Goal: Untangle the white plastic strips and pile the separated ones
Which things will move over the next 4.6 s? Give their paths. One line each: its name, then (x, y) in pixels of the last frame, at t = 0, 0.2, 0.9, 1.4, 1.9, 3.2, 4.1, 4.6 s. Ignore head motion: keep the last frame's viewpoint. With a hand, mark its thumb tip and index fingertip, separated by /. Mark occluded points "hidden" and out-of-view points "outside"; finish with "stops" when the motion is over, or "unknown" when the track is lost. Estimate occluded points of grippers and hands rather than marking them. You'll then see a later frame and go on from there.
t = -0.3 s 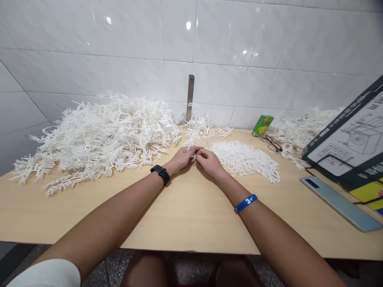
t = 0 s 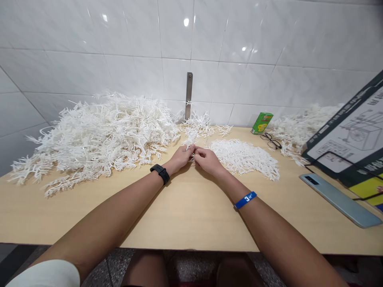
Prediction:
white branched plastic strip: (190, 149) (182, 145) (191, 151) (185, 147) (191, 150) (193, 151) (192, 149) (195, 148)
left hand: (197, 144)/(200, 151) (187, 138)/(194, 145) (198, 144)/(206, 146) (190, 138)/(198, 143) (197, 142)/(205, 145) (196, 142)/(203, 148) (188, 136)/(200, 139) (194, 140)/(205, 142)
right hand: (196, 157)/(199, 162) (197, 157)/(202, 163) (195, 151)/(195, 158) (197, 154)/(194, 159) (194, 151)/(193, 155) (195, 154)/(198, 159) (196, 152)/(193, 154) (192, 154)/(191, 158)

